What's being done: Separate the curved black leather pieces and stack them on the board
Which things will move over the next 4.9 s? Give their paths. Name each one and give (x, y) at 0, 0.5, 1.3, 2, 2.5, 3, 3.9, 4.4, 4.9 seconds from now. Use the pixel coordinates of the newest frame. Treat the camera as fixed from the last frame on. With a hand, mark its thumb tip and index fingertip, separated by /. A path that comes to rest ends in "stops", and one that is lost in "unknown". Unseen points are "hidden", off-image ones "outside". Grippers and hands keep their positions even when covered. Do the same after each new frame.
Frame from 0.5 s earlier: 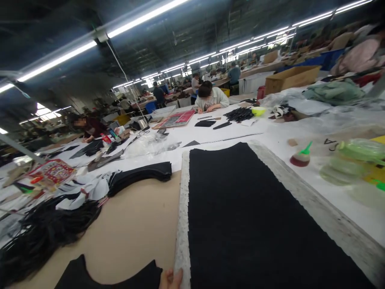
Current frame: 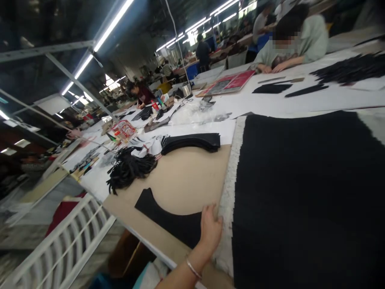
curved black leather piece: (170, 223) (165, 222) (161, 218) (143, 205) (121, 208) (188, 259) outside outside outside
left hand: (217, 219)/(215, 206) (183, 224)/(187, 226) (178, 225)/(182, 216) (100, 189)/(103, 192) (129, 197)/(136, 191) (205, 277)/(209, 267) outside/(227, 287) (252, 273)/(242, 261) (261, 282)/(244, 271)

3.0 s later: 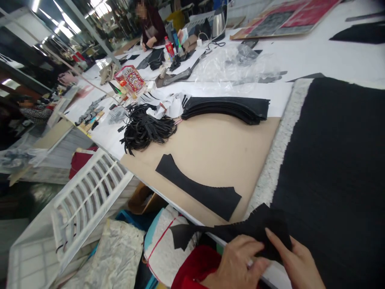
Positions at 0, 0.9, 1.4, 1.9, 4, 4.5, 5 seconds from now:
curved black leather piece: (232, 232) outside outside outside outside outside outside
left hand: (263, 259)/(266, 249) (280, 273)/(274, 262) (305, 257)/(282, 239) (311, 264)/(281, 245) (284, 248)/(275, 238) unknown

